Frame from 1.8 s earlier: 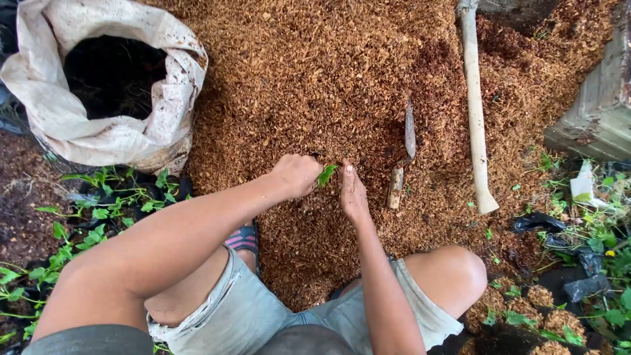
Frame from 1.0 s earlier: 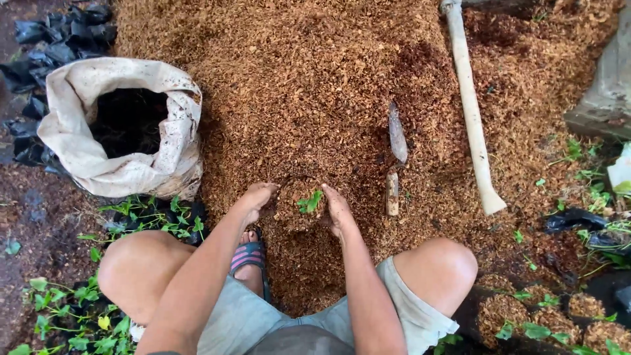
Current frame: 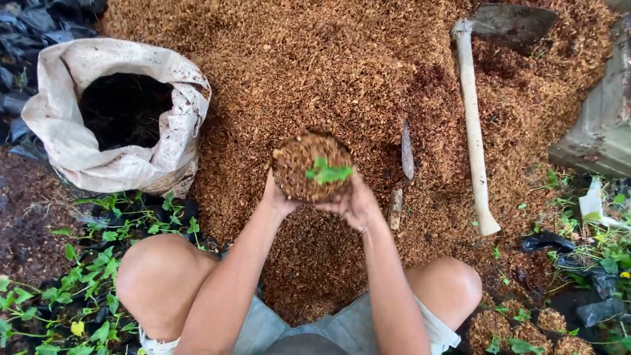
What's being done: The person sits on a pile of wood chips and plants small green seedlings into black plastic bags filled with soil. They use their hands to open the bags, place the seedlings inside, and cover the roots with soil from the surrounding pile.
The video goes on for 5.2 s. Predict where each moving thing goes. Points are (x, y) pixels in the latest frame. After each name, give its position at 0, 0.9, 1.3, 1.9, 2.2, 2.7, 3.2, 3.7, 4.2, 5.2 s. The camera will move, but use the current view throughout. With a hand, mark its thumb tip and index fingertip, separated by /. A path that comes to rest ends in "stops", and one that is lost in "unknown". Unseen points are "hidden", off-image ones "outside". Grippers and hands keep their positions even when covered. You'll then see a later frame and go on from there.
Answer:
black bag filled with wood chips and a seedling: (312, 168) (303, 129) (332, 161) (340, 196) (341, 196) (353, 202) (349, 205) stops
left hand: (301, 150)/(310, 165) (277, 135)/(299, 142) (300, 155)/(318, 162) (315, 172)/(315, 177) (315, 171)/(315, 175) (329, 195)/(339, 176) (342, 193)/(343, 188) (338, 193)/(341, 186) (339, 196)/(343, 187) (324, 187)/(332, 180)
right hand: (353, 158)/(325, 168) (314, 199)/(327, 192) (339, 218)/(349, 203) (365, 194)/(357, 187) (368, 198)/(363, 192) (355, 225)/(363, 209) (375, 213)/(380, 201) (379, 204)/(389, 189) (351, 200)/(348, 182) (359, 215)/(360, 196)

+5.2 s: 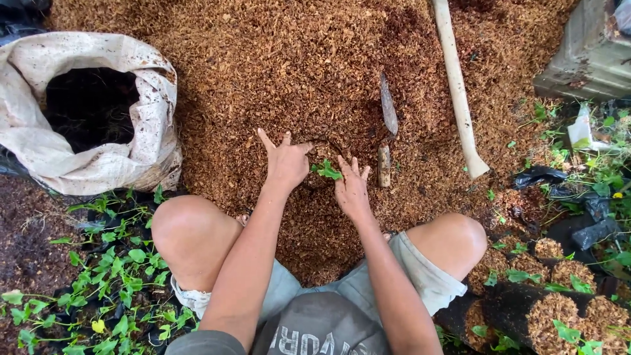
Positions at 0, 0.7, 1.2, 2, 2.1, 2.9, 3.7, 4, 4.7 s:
left hand: (300, 157)/(307, 149) (302, 168)/(303, 159) (304, 174)/(301, 156) (315, 177)/(312, 154) (318, 178)/(318, 156) (316, 176)/(325, 147) (303, 168)/(308, 156) (304, 173)/(309, 163) (304, 174)/(309, 161)
right hand: (342, 181)/(340, 162) (341, 185)/(338, 176) (332, 187)/(330, 181) (326, 184)/(332, 162) (326, 182)/(332, 161) (325, 173)/(320, 146) (294, 199)/(295, 176) (305, 206)/(305, 191) (337, 210)/(333, 203)

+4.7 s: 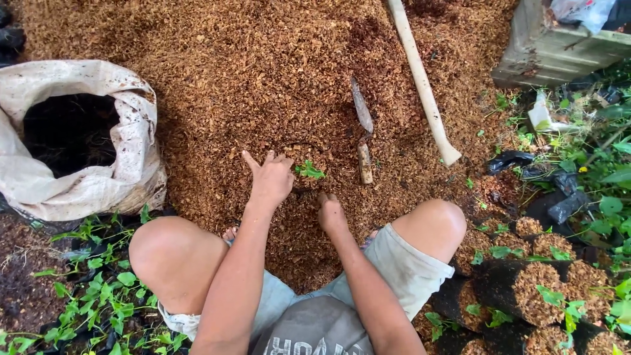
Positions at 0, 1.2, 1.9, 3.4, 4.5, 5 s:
left hand: (287, 176)/(290, 163) (311, 166)/(313, 147) (308, 167)/(288, 160) (297, 180)/(300, 152) (294, 174)/(277, 138) (288, 167)/(277, 151)
right hand: (324, 210)/(319, 205) (312, 181)/(305, 156) (303, 207)/(308, 186) (308, 179)/(309, 159) (318, 177)/(322, 177) (320, 182)/(316, 185)

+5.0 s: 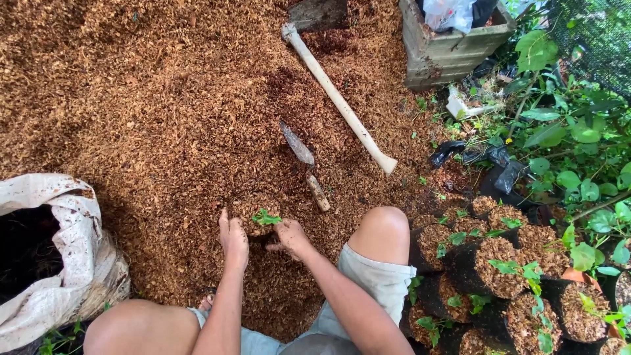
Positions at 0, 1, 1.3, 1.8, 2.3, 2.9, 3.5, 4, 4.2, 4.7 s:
black bag filled with wood chips and a seedling: (256, 221) (437, 214) (512, 305) outside outside outside outside outside stops
left hand: (237, 222)/(224, 210) (267, 218)/(270, 210) (277, 219)/(281, 212) (283, 220)/(287, 214) (283, 220)/(289, 213) (300, 225)/(300, 219) (302, 229)/(302, 223) (303, 236)/(304, 228) (297, 236)/(301, 225) (269, 249)/(274, 234)
right hand: (276, 225)/(274, 230) (432, 257)/(433, 267) (505, 348)/outside outside outside outside outside outside (499, 327)/(462, 322) (443, 260)/(416, 264)

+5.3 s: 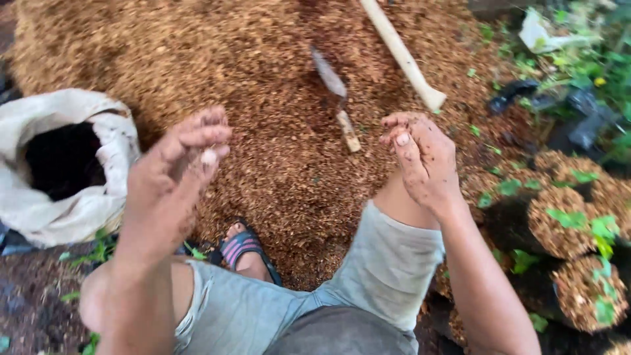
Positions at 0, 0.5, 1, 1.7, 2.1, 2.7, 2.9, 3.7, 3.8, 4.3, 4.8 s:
empty black plastic bag: hidden hidden hidden hidden (66, 173) (191, 135) (214, 153) (234, 136) (238, 134) (257, 123) (271, 124)
left hand: (218, 163)/(226, 137) (68, 123)/(75, 115) (86, 190)/(87, 194) (112, 207)/(110, 206) (54, 170)/(45, 174) (187, 97)/(185, 106) (225, 115)/(221, 121) (204, 121)/(203, 117) (211, 118)/(209, 112) (264, 145)/(269, 136) (275, 161)/(283, 154)
right hand: (399, 136)/(390, 141) (346, 150)/(351, 139) (323, 151)/(328, 146) (312, 158)/(319, 151) (306, 156)/(311, 153) (210, 147)/(220, 124) (221, 143)/(237, 128) (262, 141)/(260, 119) (261, 128)/(258, 107) (262, 152)/(257, 154) (272, 152)/(268, 155)

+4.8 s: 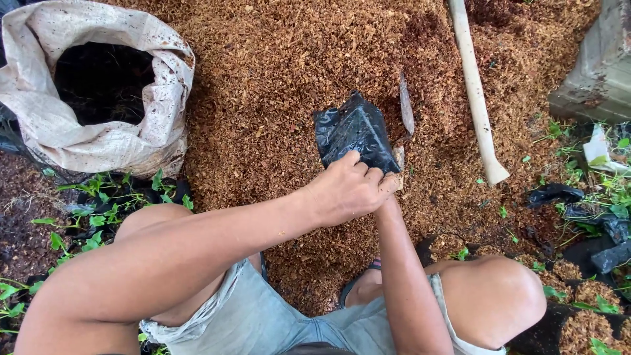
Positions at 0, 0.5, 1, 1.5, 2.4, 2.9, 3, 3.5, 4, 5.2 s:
empty black plastic bag: (355, 135) (385, 144) (378, 151) (365, 161) (379, 180) (379, 180) (379, 180) (376, 175) (377, 166) (356, 176)
tuft of dry roots: hidden (332, 116) (332, 115) (313, 98) (365, 170) outside hidden hidden hidden hidden
left hand: (369, 180)/(383, 177) (315, 91)/(320, 88) (328, 119)/(328, 118) (296, 98)/(299, 90) (360, 167)/(358, 164) (356, 159)/(356, 159) (355, 156)/(356, 157) (344, 161)/(350, 147) (356, 164)/(364, 143) (335, 165)/(342, 165)
right hand: (336, 160)/(330, 161) (358, 179)/(353, 181) (354, 184)/(349, 188) (358, 193)/(353, 198) (371, 173)/(369, 167) outside (606, 207)/(627, 194) (381, 199)/(378, 194) (351, 186)/(355, 185) (335, 173)/(337, 171)

